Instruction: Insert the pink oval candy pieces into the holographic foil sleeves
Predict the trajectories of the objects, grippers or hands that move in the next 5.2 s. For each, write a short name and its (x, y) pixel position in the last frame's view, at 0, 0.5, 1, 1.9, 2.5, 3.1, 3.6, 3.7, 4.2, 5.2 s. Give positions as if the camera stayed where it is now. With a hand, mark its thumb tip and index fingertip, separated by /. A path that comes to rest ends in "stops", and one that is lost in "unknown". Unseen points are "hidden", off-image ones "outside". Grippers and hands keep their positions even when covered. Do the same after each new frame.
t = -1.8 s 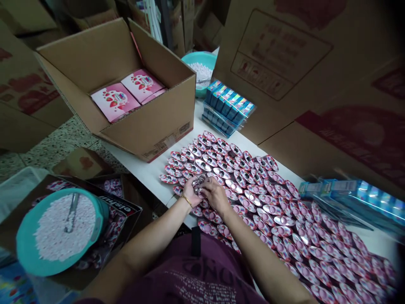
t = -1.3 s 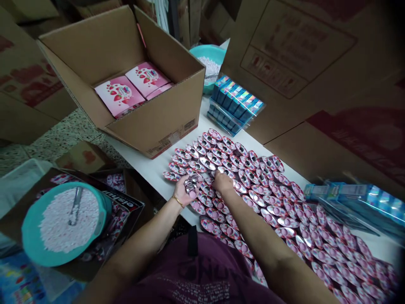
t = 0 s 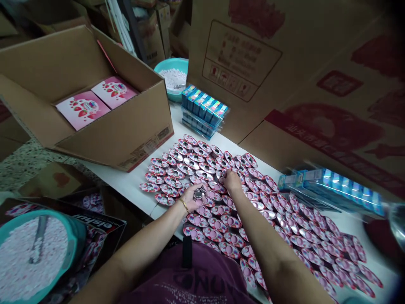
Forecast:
handful of round pink and silver caps: (199, 193) (204, 189) (209, 189) (214, 192) (215, 182) (217, 175) (219, 173) (218, 175) (223, 178) (222, 170)
left hand: (203, 184)/(204, 186) (210, 179)/(211, 180) (214, 177)/(215, 178) (221, 182)/(223, 183) (218, 173)/(222, 174) (217, 167)/(219, 167) (221, 166)/(224, 165) (222, 167)/(225, 166) (230, 172)/(231, 172) (224, 163)/(227, 163)
right hand: (223, 178)/(225, 176) (212, 180)/(211, 180) (231, 175)/(234, 170) (220, 187)/(220, 186) (239, 173)/(241, 168) (237, 175)/(235, 173) (242, 167)/(242, 162) (240, 166)/(240, 162) (234, 175)/(230, 174) (251, 160)/(254, 157)

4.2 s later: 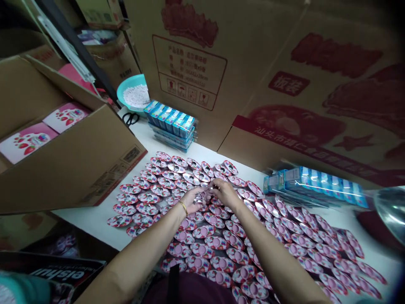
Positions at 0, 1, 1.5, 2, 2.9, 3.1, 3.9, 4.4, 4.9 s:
handful of round pink and silver caps: (199, 198) (197, 188) (197, 186) (200, 187) (194, 194) (192, 195) (184, 191) (184, 191) (172, 193)
left hand: (206, 189)/(207, 189) (199, 179)/(202, 179) (199, 176)/(201, 175) (201, 178)/(204, 178) (197, 181)/(199, 183) (195, 183)/(196, 184) (188, 181)/(188, 180) (188, 181)/(188, 180) (176, 182)/(176, 181)
right hand: (209, 192)/(206, 191) (231, 168)/(233, 165) (208, 182)/(204, 181) (221, 170)/(219, 171) (201, 181)/(202, 183) (207, 173)/(208, 175) (211, 166)/(210, 167) (202, 172)/(200, 173) (212, 162)/(209, 161)

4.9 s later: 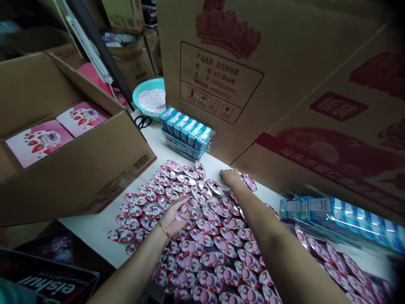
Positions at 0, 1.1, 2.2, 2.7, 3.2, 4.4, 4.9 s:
handful of round pink and silver caps: (183, 212) (187, 219) (173, 224) (168, 240) (177, 245) (173, 252) (154, 251)
left hand: (189, 200)/(189, 199) (192, 206)/(192, 207) (174, 206)/(178, 209) (169, 218)/(176, 222) (177, 221)/(183, 228) (176, 235)/(179, 234) (159, 232)/(164, 230)
right hand: (225, 177)/(222, 176) (221, 184)/(222, 180) (206, 190)/(208, 182) (203, 192)/(205, 187) (185, 224)/(185, 224) (184, 228)/(183, 228) (190, 202)/(193, 194)

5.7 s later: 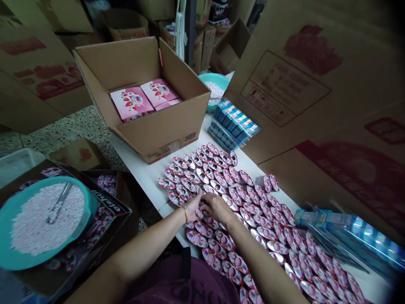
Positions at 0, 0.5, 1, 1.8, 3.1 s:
left hand: (203, 190)/(206, 200) (200, 197)/(203, 193) (198, 198)/(196, 202) (167, 199)/(164, 205) (167, 208)/(174, 209)
right hand: (202, 204)/(201, 202) (218, 186)/(222, 182) (196, 200)/(195, 201) (174, 198)/(179, 193) (197, 208)/(198, 203)

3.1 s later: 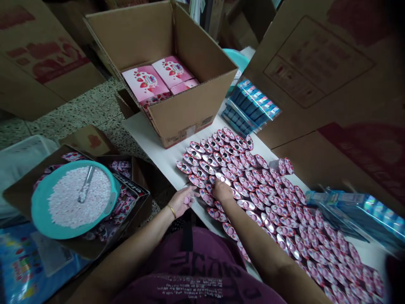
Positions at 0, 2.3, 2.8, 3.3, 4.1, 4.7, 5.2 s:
handful of round pink and silver caps: hidden hidden hidden (234, 225) (201, 188) (189, 180) (178, 176)
left hand: (193, 187)/(197, 188) (254, 251)/(248, 240) (292, 270)/(291, 270) (239, 213)/(244, 218) (206, 174)/(208, 179) (193, 167)/(195, 172) (180, 165)/(183, 168)

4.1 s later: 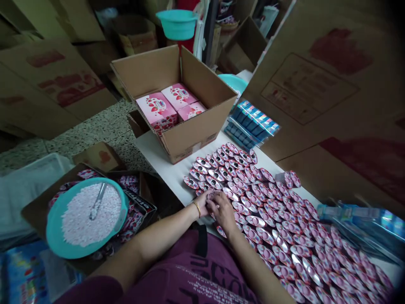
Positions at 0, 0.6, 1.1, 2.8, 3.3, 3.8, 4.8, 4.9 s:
handful of round pink and silver caps: (209, 203) (197, 195) (186, 192) (174, 187) (184, 192) (193, 197) (184, 193) (185, 195)
left hand: (213, 189)/(216, 194) (200, 183)/(202, 187) (187, 181)/(191, 184) (176, 177)/(179, 180) (186, 181)/(189, 184) (198, 186)/(199, 192) (184, 181)/(190, 186) (185, 180)/(192, 187)
right hand: (210, 201)/(208, 200) (203, 188)/(205, 192) (203, 171)/(202, 167) (186, 170)/(187, 170) (212, 182)/(213, 184) (213, 181)/(216, 175) (206, 186)/(208, 181) (203, 184)/(206, 181)

